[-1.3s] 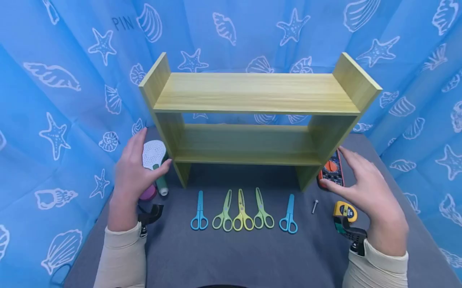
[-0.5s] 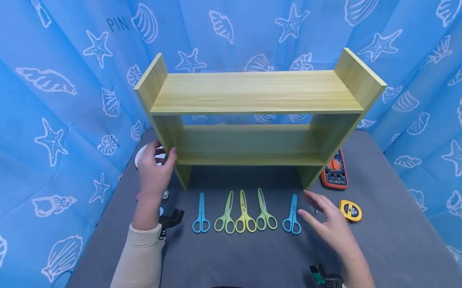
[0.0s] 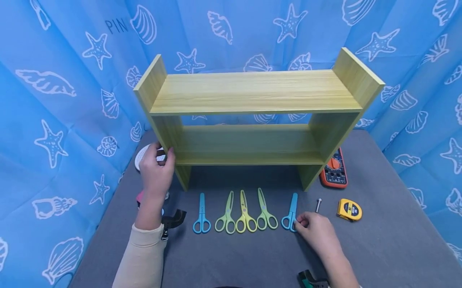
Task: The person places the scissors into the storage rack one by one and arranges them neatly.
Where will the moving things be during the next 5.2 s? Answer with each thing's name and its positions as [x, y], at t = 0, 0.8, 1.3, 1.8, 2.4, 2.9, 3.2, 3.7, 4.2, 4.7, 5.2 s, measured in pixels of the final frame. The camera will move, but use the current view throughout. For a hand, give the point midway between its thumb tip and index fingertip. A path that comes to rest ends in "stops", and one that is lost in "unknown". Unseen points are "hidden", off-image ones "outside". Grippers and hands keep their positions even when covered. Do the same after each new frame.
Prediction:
blue scissors: [292, 215] [317, 205] [343, 175] [314, 107] [228, 68] [178, 82] [169, 93] stops
right hand: [301, 224] [330, 216] [360, 189] [332, 120] [245, 75] [193, 88] [186, 94] [186, 85] [229, 111] [261, 155] [269, 199]

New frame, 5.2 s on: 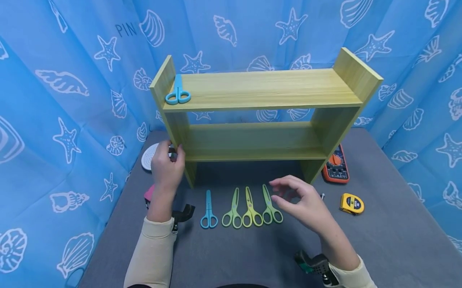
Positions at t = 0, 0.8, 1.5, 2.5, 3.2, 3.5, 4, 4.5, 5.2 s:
light green scissors: [270, 207] [270, 207] [281, 200] [324, 156] [283, 90] [248, 77] [207, 82] [205, 87] [205, 87]
right hand: [275, 192] [282, 213] [296, 209] [344, 166] [304, 99] [267, 85] [225, 87] [224, 88] [257, 117]

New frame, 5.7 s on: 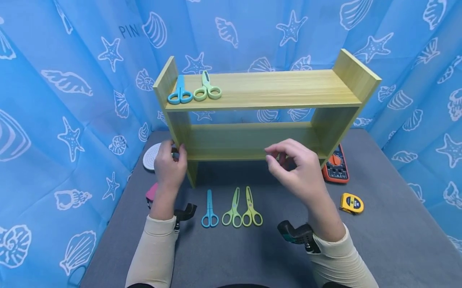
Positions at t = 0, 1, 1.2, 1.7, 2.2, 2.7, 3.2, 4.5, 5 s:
yellow scissors: [250, 210] [250, 210] [251, 209] [254, 211] [274, 204] [301, 186] [312, 130] [233, 86] [234, 86]
right hand: [271, 156] [261, 211] [263, 217] [267, 218] [290, 212] [318, 193] [330, 139] [251, 90] [265, 88]

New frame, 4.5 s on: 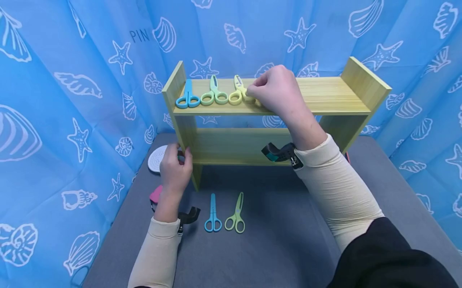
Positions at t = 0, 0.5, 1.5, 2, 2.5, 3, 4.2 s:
light green scissors: [237, 215] [237, 215] [237, 215] [237, 215] [237, 215] [239, 216] [286, 198]
right hand: [259, 95] [273, 94] [292, 167] [268, 197] [250, 212] [250, 228] [303, 209]

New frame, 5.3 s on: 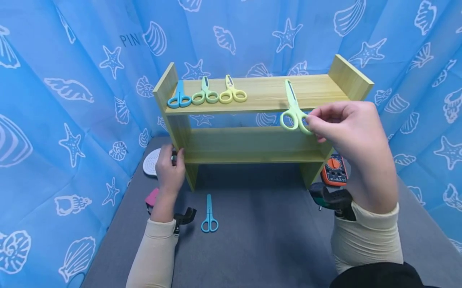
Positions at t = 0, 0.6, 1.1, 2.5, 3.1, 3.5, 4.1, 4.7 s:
light green scissors: [295, 109] [266, 87] [261, 91] stops
blue scissors: [209, 216] [209, 216] [209, 216] [209, 216] [209, 216] [210, 215] [221, 214] [248, 203]
right hand: [313, 121] [283, 93] [281, 86] [258, 190] [224, 216] [218, 220] [233, 222] [262, 212]

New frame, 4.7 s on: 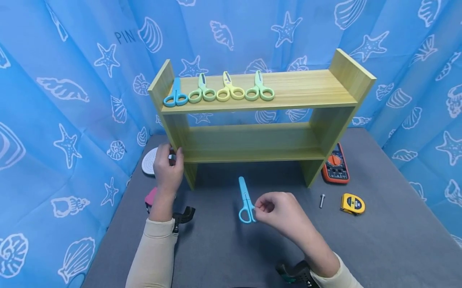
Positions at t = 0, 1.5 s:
blue scissors: [247, 202] [309, 77]
right hand: [261, 212] [324, 84]

